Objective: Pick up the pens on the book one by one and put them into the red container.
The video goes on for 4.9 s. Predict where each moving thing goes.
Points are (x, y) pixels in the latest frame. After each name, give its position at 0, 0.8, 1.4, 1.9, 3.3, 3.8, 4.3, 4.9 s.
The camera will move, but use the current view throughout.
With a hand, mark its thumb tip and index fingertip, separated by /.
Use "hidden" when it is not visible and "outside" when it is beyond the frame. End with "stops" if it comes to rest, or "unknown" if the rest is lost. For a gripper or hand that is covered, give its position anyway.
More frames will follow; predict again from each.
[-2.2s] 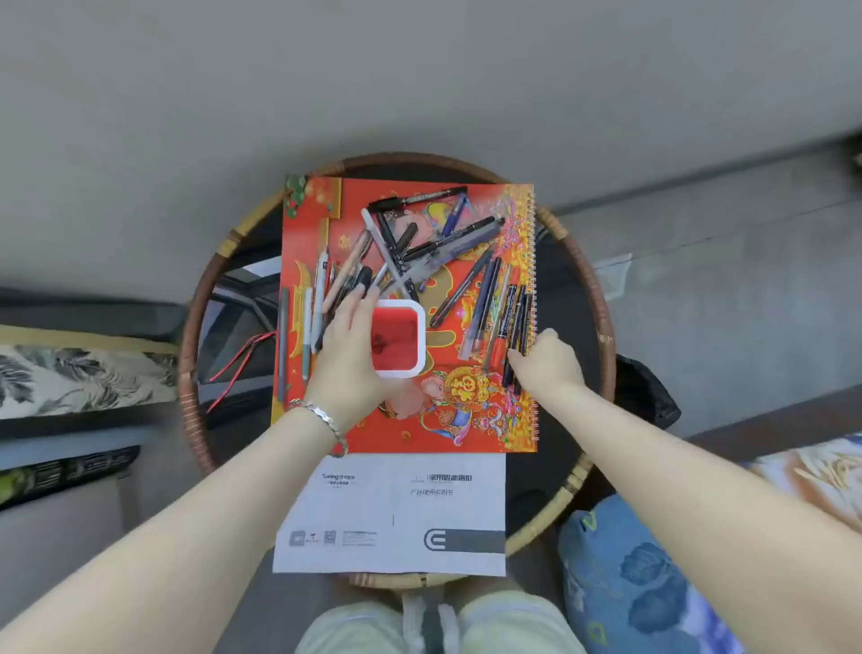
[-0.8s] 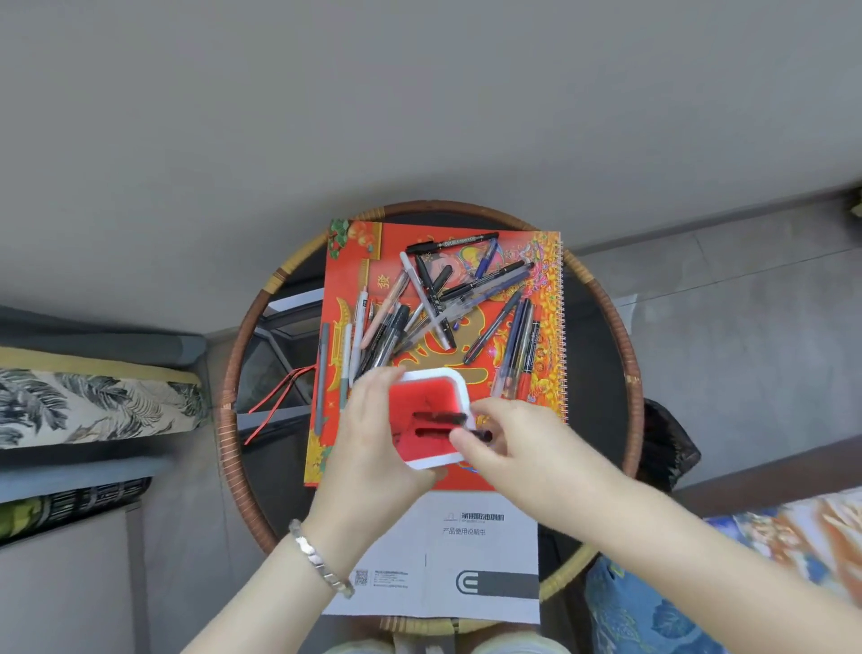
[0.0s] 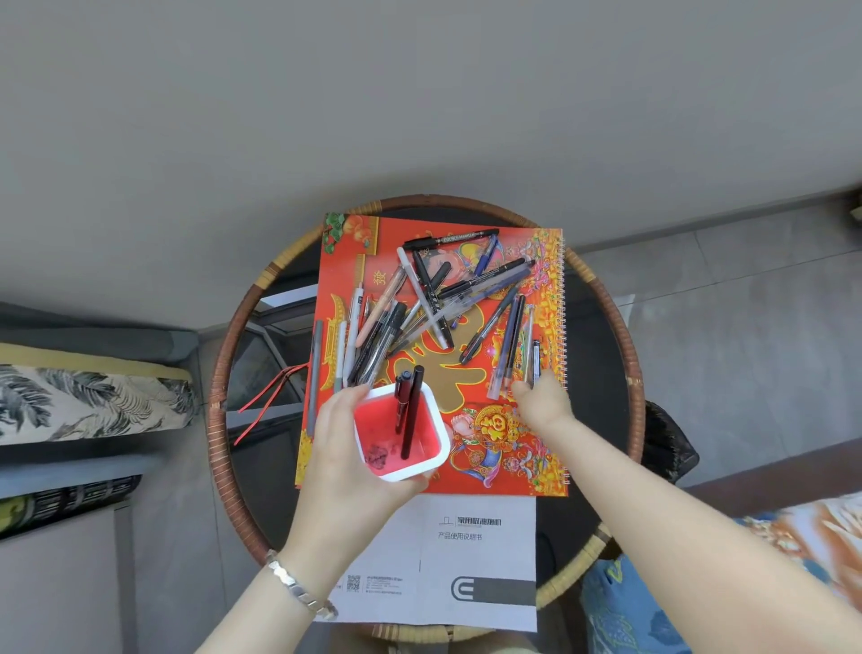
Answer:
red container with white rim: (400, 432) (444, 446) (429, 458) (423, 444) (385, 398) (406, 405) (432, 406) (462, 390)
pair of slim black markers: (408, 407) (455, 416) (441, 431) (427, 423) (395, 373) (413, 366) (463, 367) (499, 361)
red-capped marker and clear pen: (532, 357) (493, 444) (499, 415) (498, 405) (396, 400) (421, 414) (454, 433) (477, 420)
bunch of translucent dark pens: (508, 344) (508, 344) (508, 344) (508, 344) (481, 309) (416, 383) (458, 416) (486, 402)
left hand: (434, 475)/(381, 381) (473, 495)/(427, 371) (457, 497)/(408, 461) (455, 489)/(393, 365) (428, 431)/(362, 343) (441, 449)/(386, 346) (443, 479)/(418, 339) (352, 382)/(330, 373)
right hand: (516, 379)/(528, 379) (480, 467)/(473, 471) (489, 441)/(472, 475) (488, 442)/(513, 468) (505, 330)/(475, 322) (404, 395)/(403, 346) (432, 457)/(432, 361) (457, 448)/(470, 371)

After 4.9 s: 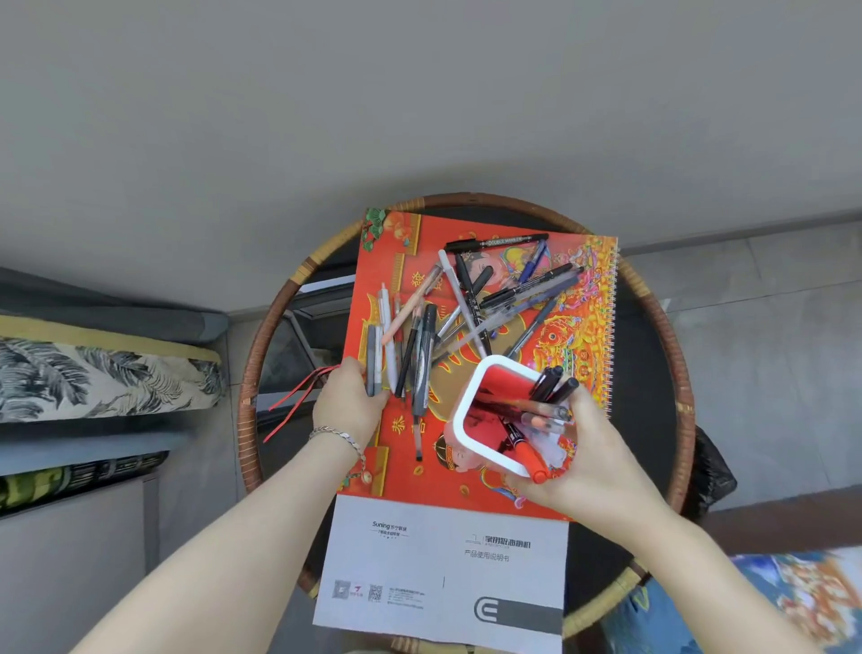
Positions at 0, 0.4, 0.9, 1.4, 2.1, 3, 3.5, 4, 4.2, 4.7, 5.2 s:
red container with white rim: (509, 417) (506, 428) (494, 456) (513, 452) (546, 406) (529, 420) (498, 432) (504, 452) (512, 455) (535, 436) (543, 417)
pair of slim black markers: (552, 388) (547, 401) (526, 425) (540, 425) (582, 385) (561, 396) (528, 405) (533, 425) (535, 427) (552, 406) (576, 392)
red-capped marker and clear pen: (525, 453) (521, 466) (495, 498) (501, 496) (548, 440) (528, 460) (494, 480) (502, 492) (504, 493) (524, 474) (549, 458)
gray pen and white pen pair: (373, 361) (327, 344) (387, 409) (503, 461) (534, 400) (510, 417) hidden hidden hidden hidden hidden
white pen and pink pen pair: (400, 321) (400, 321) (400, 321) (400, 321) (402, 312) (379, 317) (381, 372) (469, 436) (482, 427) (507, 409) (526, 396)
red pen and black pen pair: (405, 361) (405, 361) (405, 361) (405, 361) (405, 361) (405, 361) (405, 361) (405, 361) (405, 361) (405, 361) (398, 345)
left hand: (385, 388)/(363, 376) (351, 360)/(358, 361) (450, 373)/(462, 430) (500, 438)/(511, 369) (397, 329)/(385, 327) (380, 346)/(374, 341) (471, 385)/(458, 393) (483, 421)/(488, 374) (489, 418)/(485, 383) (531, 405)/(552, 347) (406, 364)/(380, 353)
right hand: (500, 478)/(519, 397) (502, 479)/(517, 402) (478, 490)/(493, 419) (496, 499)/(513, 419) (533, 461)/(560, 380) (511, 475)/(536, 391) (487, 490)/(506, 395) (490, 481)/(506, 414) (474, 494)/(508, 409) (502, 488)/(533, 397) (521, 476)/(559, 386)

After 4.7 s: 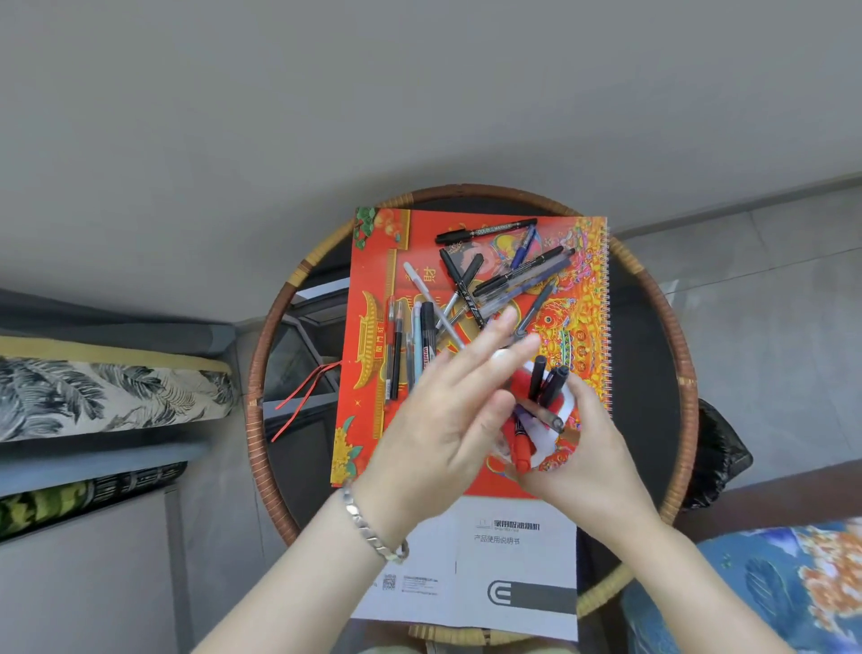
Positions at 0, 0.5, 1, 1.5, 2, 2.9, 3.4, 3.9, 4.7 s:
red container with white rim: (531, 414) (538, 396) (551, 398) (517, 432) (516, 420) (533, 421) (544, 400) (543, 411) (535, 430)
pair of slim black markers: (545, 383) (568, 369) (579, 371) (535, 397) (548, 391) (562, 397) (591, 380) (584, 386) (581, 410)
red-capped marker and clear pen: (521, 452) (546, 434) (558, 439) (516, 475) (519, 473) (526, 470) (550, 444) (547, 456) (540, 472)
white pen and pink pen pair: (500, 388) (521, 374) (532, 376) (516, 384) (500, 392) (518, 380) (528, 374) (525, 386) (534, 408)
red pen and black pen pair: (393, 349) (396, 339) (360, 316) (457, 379) (440, 409) (485, 398) (502, 394) hidden hidden
light blue pen and thin pen pair: (415, 344) (415, 344) (415, 344) (415, 344) (415, 344) (415, 344) (419, 346) (388, 347) (379, 387)
left hand: (514, 376)/(534, 321) (405, 356)/(379, 348) (393, 321)/(401, 307) (486, 404)/(508, 388) (457, 376)/(448, 321) (493, 415)/(516, 376) (421, 361)/(403, 338) (396, 356)/(401, 350) (433, 385)/(419, 371)
right hand: (501, 466)/(526, 376) (519, 454)/(553, 364) (524, 453)/(553, 362) (498, 482)/(505, 406) (491, 481)/(518, 400) (510, 469)/(527, 392) (521, 460)/(559, 385) (521, 464)/(549, 385) (520, 485)/(543, 420)

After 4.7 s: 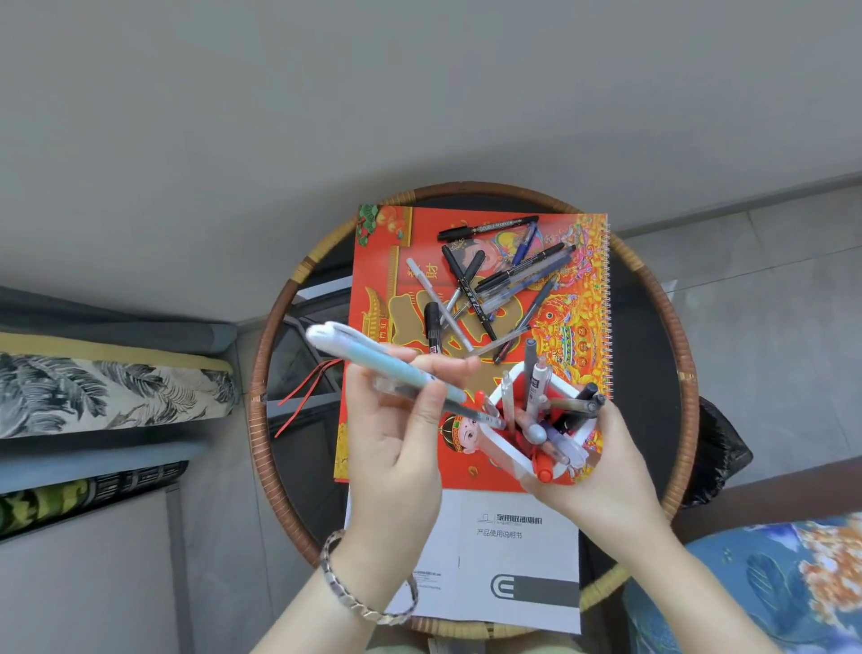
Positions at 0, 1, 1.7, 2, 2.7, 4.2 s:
red container with white rim: (537, 422) (549, 416) (587, 405) (575, 410) (561, 435) (536, 423)
pair of slim black markers: (583, 402) (593, 398) (631, 386) (619, 392) (609, 415) (572, 404)
red-capped marker and clear pen: (543, 464) (551, 459) (592, 443) (578, 449) (567, 475) (525, 469)
white pen and pink pen pair: (537, 399) (548, 387) (588, 377) (577, 381) (565, 402) (529, 383)
light blue pen and thin pen pair: (391, 368) (514, 404) (563, 384) (544, 390) hidden hidden
thick black marker: (434, 330) (434, 330) (435, 371) (458, 347) (436, 338) (466, 412)
slim gray pen: (493, 345) (493, 345) (493, 345) (503, 344) (465, 327) (501, 435)
thin white pen: (440, 305) (440, 305) (440, 305) (417, 309) hidden (397, 312)
left hand: (438, 374)/(425, 359) (472, 360)/(487, 343) (423, 389)/(421, 387) (463, 363)/(451, 360) (479, 351)/(470, 339) (496, 415)/(496, 421)
right hand: (522, 477)/(545, 411) (526, 473)/(558, 392) (570, 457)/(598, 389) (554, 466)/(584, 395) (548, 487)/(575, 414) (508, 473)/(547, 391)

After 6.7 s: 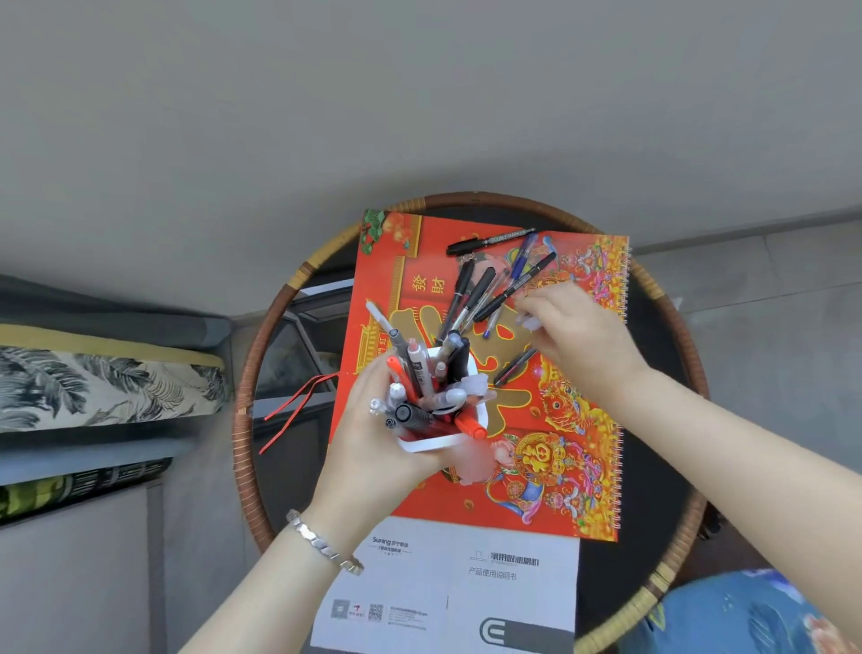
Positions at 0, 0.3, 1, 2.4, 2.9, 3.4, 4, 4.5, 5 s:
red container with white rim: (435, 407) (446, 425) (504, 454) (425, 379) (414, 371) (406, 376) (501, 453) (478, 420) (418, 361)
red-capped marker and clear pen: (470, 426) (492, 444) (548, 489) hidden hidden hidden hidden hidden hidden
thick black marker: (408, 414) (422, 429) (495, 459) (457, 378) (444, 369) (436, 366) (488, 397) (533, 425) (463, 362)
translucent blue-gray pen: (533, 321) (678, 384) (569, 441) (439, 354) (425, 340) (414, 343) hidden hidden hidden
dark blue slim pen: (516, 364) (516, 364) (516, 364) (534, 347) (573, 297) (564, 310) (565, 458) (503, 417) hidden
black pen with lettering: (515, 286) (515, 286) (515, 286) (515, 286) (523, 278) (544, 310) (572, 444) hidden hidden
left hand: (462, 447)/(414, 360) (486, 467)/(454, 392) (534, 506)/(498, 378) (463, 420)/(441, 352) (466, 403)/(425, 338) (450, 429)/(412, 356) (526, 511)/(514, 407) (513, 475)/(478, 369) (470, 394)/(428, 333)
right hand: (537, 334)/(525, 312) (676, 384)/(703, 361) (625, 418)/(585, 376) (536, 378)/(511, 353) (518, 314)/(495, 289) (534, 296)/(523, 294) (521, 411)/(545, 353) (554, 384)/(525, 341) (523, 304)/(518, 287)

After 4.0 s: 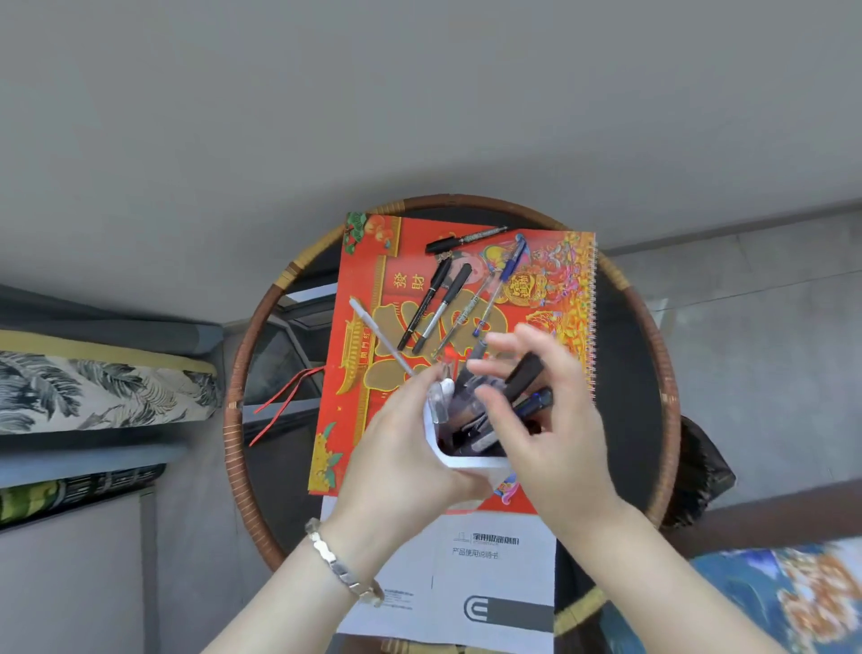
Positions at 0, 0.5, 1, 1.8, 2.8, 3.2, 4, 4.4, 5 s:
red container with white rim: (469, 425) (449, 397) (394, 346) (340, 367) (366, 408) (450, 449) (453, 442) (462, 436) (367, 346)
thick black marker: (457, 376) (499, 400) (435, 346) (382, 362) (409, 405) (438, 420) (505, 454) (461, 402) (409, 340)
dark blue slim pen: (515, 415) (471, 392) hidden hidden hidden hidden hidden hidden hidden
clear pen with blue cap: (501, 283) (501, 283) (504, 276) (451, 342) (504, 371) (472, 417) (584, 368) (485, 407) (369, 336)
left hand: (491, 475)/(480, 384) (481, 446)/(449, 352) (441, 374)/(403, 321) (387, 385)/(351, 332) (406, 442)/(380, 384) (480, 491)/(442, 400) (490, 500)/(447, 388) (487, 478)/(452, 380) (412, 377)/(376, 310)
right hand: (480, 380)/(494, 323) (509, 356)/(484, 320) (496, 298)/(493, 283) (468, 333)/(444, 321) (499, 382)/(486, 387) (479, 442)/(483, 439) (589, 352)/(672, 282) (488, 390)/(486, 336) (427, 282)/(428, 254)

